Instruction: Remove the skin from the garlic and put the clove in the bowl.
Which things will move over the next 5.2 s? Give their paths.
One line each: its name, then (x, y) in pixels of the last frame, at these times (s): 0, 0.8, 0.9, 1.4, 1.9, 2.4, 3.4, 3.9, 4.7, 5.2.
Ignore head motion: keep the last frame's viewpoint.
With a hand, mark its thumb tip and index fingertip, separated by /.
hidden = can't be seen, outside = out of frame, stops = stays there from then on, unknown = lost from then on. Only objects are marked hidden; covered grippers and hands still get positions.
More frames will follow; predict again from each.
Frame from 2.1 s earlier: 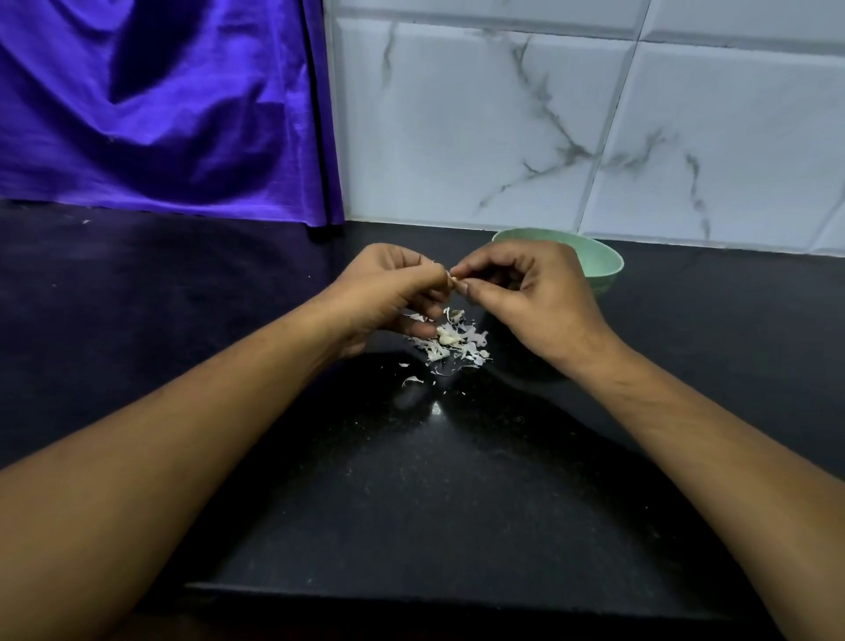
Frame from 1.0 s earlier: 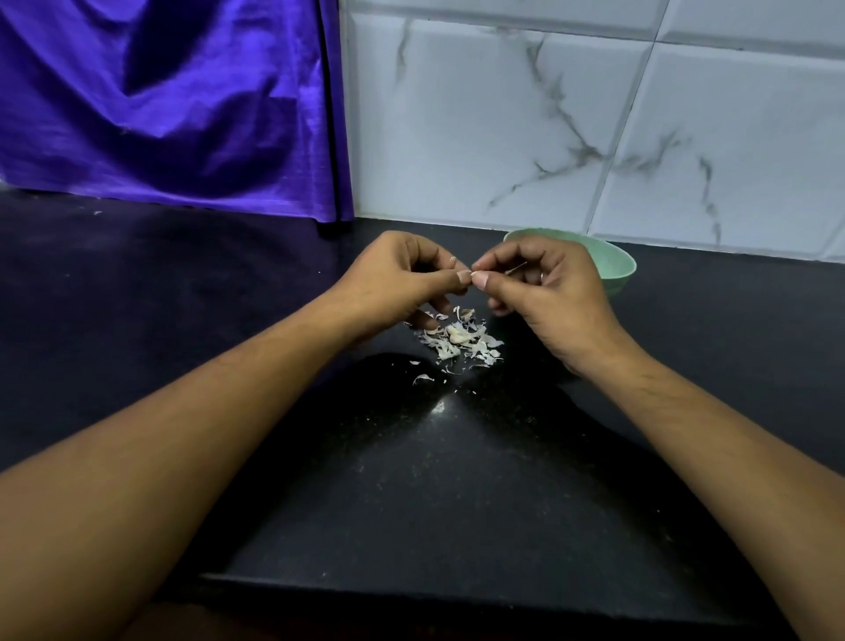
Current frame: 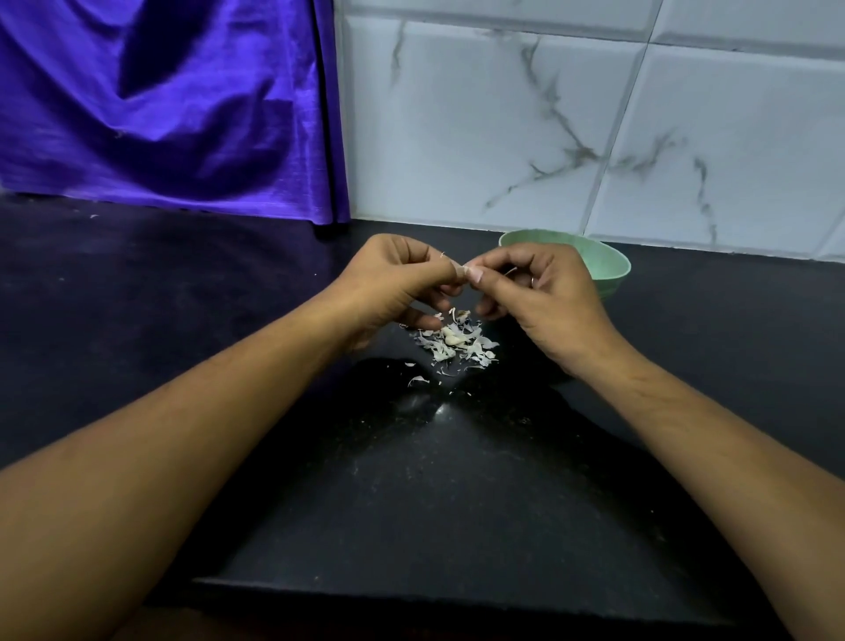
small garlic clove: (465, 270) (502, 239) (493, 243) (491, 266) (500, 243) (474, 280) (482, 269) hidden hidden hidden
left hand: (460, 276)/(459, 283) (456, 267)/(435, 304) (463, 278)/(438, 307) (460, 302)/(440, 299) (462, 281)/(438, 305) (467, 282)/(444, 297) (465, 285)/(467, 285) (420, 293)/(447, 304) (446, 281)/(415, 295) (433, 328)/(439, 320)
right hand: (472, 271)/(467, 271) (501, 244)/(497, 259) (493, 246)/(492, 259) (493, 257)/(490, 253) (504, 246)/(489, 232) (484, 276)/(485, 267) (488, 263)/(482, 259) (566, 215)/(562, 207) (468, 317)/(470, 304) (460, 348)/(448, 330)

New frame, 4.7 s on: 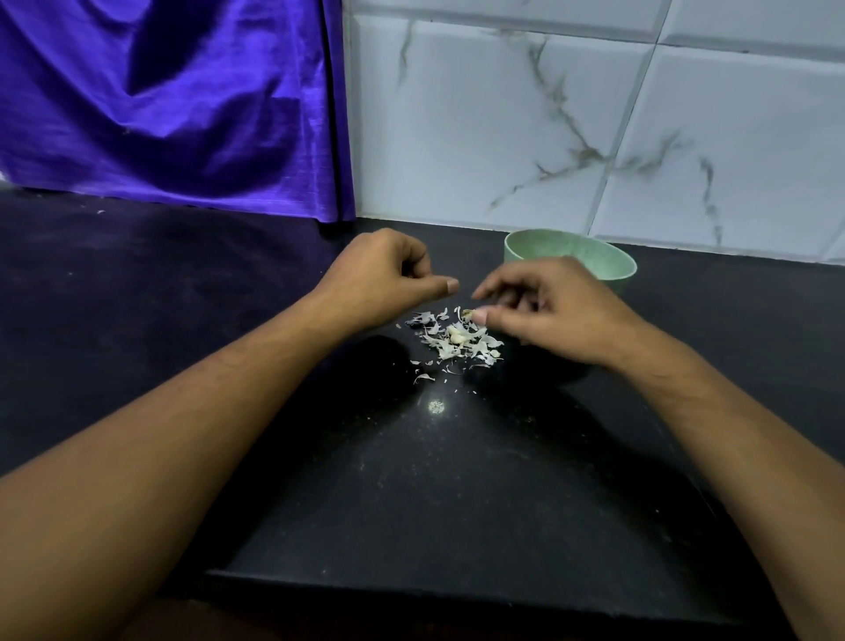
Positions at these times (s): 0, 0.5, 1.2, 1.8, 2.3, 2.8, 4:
pale garlic clove: (458, 337) (460, 337) (468, 294) (469, 288) (472, 289) (479, 274) (477, 274)
left hand: (452, 280)/(421, 293) (438, 326)/(444, 319) (455, 287)/(456, 294) (464, 285)/(458, 293) (469, 287)/(457, 292) (458, 269)/(463, 279) (467, 278)/(459, 284)
right hand: (473, 316)/(476, 303) (465, 346)/(453, 328) (476, 292)/(470, 293) (467, 297)/(470, 285) (471, 298)/(469, 287) (475, 283)/(474, 272) (479, 281)/(473, 269)

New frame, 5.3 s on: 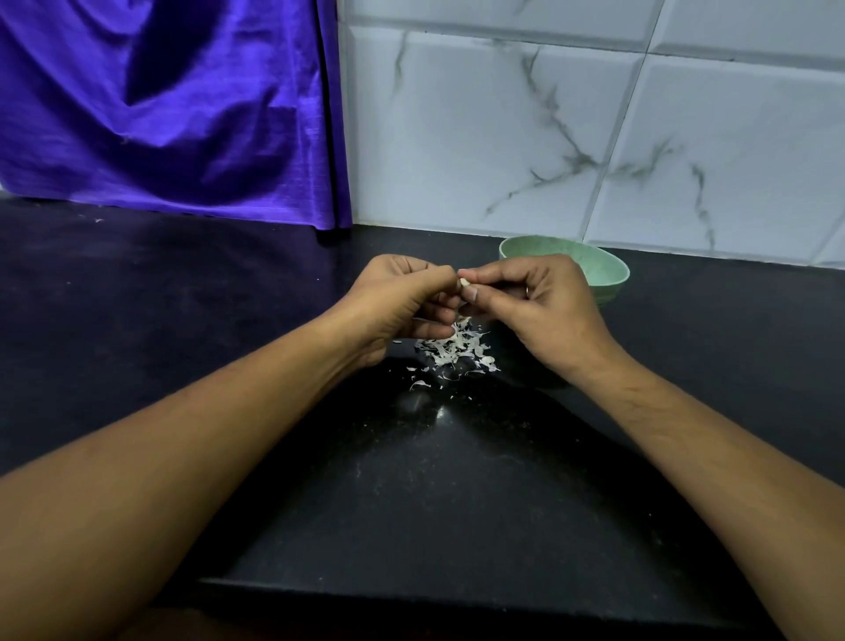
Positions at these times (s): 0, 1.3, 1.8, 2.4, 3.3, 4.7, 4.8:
pale garlic clove: (465, 283) (471, 280) (470, 280) (466, 278) (472, 282) (465, 300) (465, 298)
left hand: (456, 289)/(464, 297) (466, 279)/(462, 285) (458, 283)/(460, 287) (460, 284)/(466, 292) (469, 287)/(464, 286) (412, 305)/(420, 301) (411, 297)/(420, 295)
right hand: (468, 292)/(463, 275) (470, 286)/(473, 278) (473, 284)/(471, 279) (473, 283)/(468, 273) (470, 288)/(471, 276) (464, 306)/(461, 298) (465, 304)/(460, 294)

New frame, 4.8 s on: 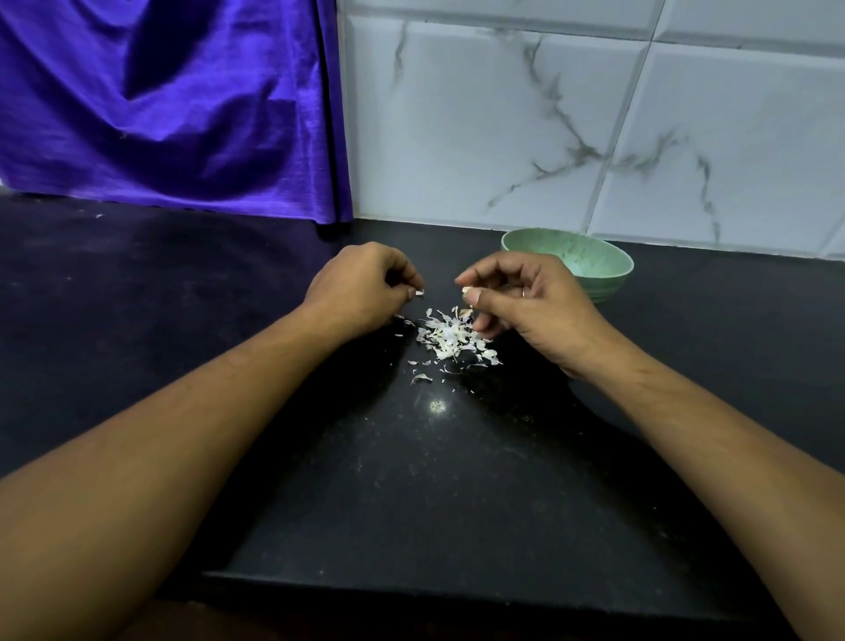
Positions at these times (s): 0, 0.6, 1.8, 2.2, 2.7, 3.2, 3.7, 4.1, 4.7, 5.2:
pale garlic clove: (466, 291) (468, 282) (471, 278) (471, 280) (466, 268) (473, 263) (471, 270) (483, 272) (479, 278) (476, 284)
left hand: (412, 290)/(421, 288) (463, 283)/(460, 283) (462, 282)/(460, 288) (462, 287)/(459, 293) (455, 279)/(456, 288) (465, 268)/(464, 273) (467, 270)/(460, 277) (454, 260)/(444, 270) (461, 282)/(455, 273) (468, 283)/(456, 275)
right hand: (467, 297)/(462, 287) (467, 293)/(471, 283) (473, 287)/(470, 274) (473, 292)/(467, 275) (466, 278)/(463, 264) (475, 273)/(475, 270) (476, 277)/(470, 273) (482, 284)/(487, 276) (513, 288)/(496, 287) (472, 293)/(468, 284)

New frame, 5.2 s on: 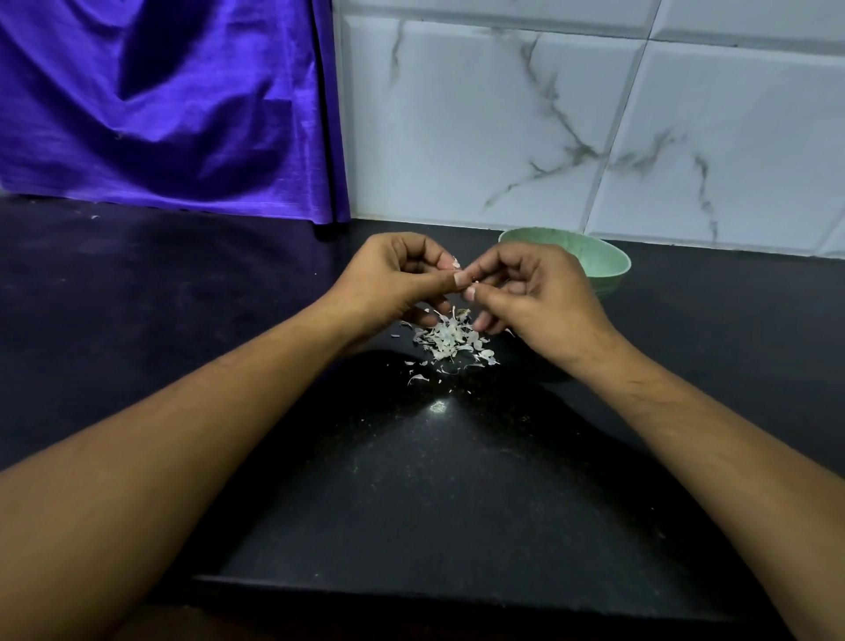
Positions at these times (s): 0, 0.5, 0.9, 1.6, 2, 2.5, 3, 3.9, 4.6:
pale garlic clove: (473, 284) (471, 276) (466, 278) (464, 283) (465, 266) stops
left hand: (465, 283)/(453, 275) (454, 255)/(437, 295) (460, 279)/(454, 287) (455, 287)/(454, 294) (473, 287)/(473, 305) (468, 275)/(462, 294) (470, 264)/(464, 273) (469, 277)/(469, 287) (468, 262)/(465, 271)
right hand: (470, 293)/(465, 284) (472, 284)/(476, 278) (469, 284)/(469, 279) (471, 289)/(468, 285) (466, 276)/(469, 267) (474, 274)/(478, 263) (476, 272)/(467, 261) (476, 281)/(471, 273) (471, 278)/(473, 269)

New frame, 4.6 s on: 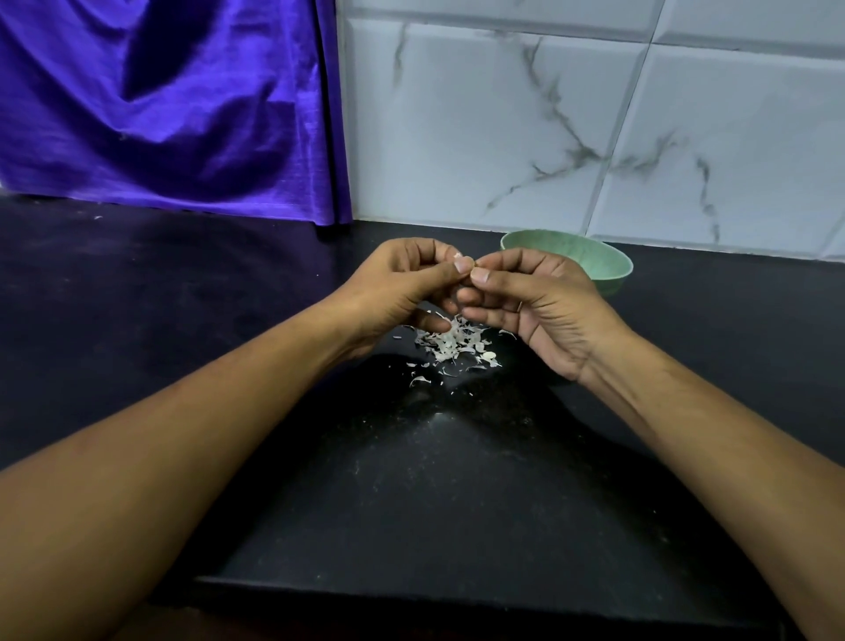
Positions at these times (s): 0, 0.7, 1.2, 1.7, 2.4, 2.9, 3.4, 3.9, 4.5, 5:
pale garlic clove: (473, 267) (476, 271) (473, 279) (473, 276) (469, 279) (467, 283) (489, 261) (491, 265) (492, 263) (481, 271)
left hand: (472, 264)/(468, 273) (469, 280)/(468, 277) (466, 276)/(462, 283) (466, 279)/(464, 282) (461, 280)/(464, 288) (459, 287)/(462, 294) (465, 293)/(460, 300) (473, 285)/(452, 290) (473, 268)/(453, 283) (465, 271)/(455, 280)
right hand: (474, 281)/(476, 271) (480, 278)/(475, 265) (470, 290)/(474, 277) (475, 286)/(473, 279) (473, 286)/(473, 282) (468, 289)/(473, 284) (487, 269)/(485, 254) (487, 273)/(489, 261) (490, 271)/(490, 260) (477, 281)/(480, 267)

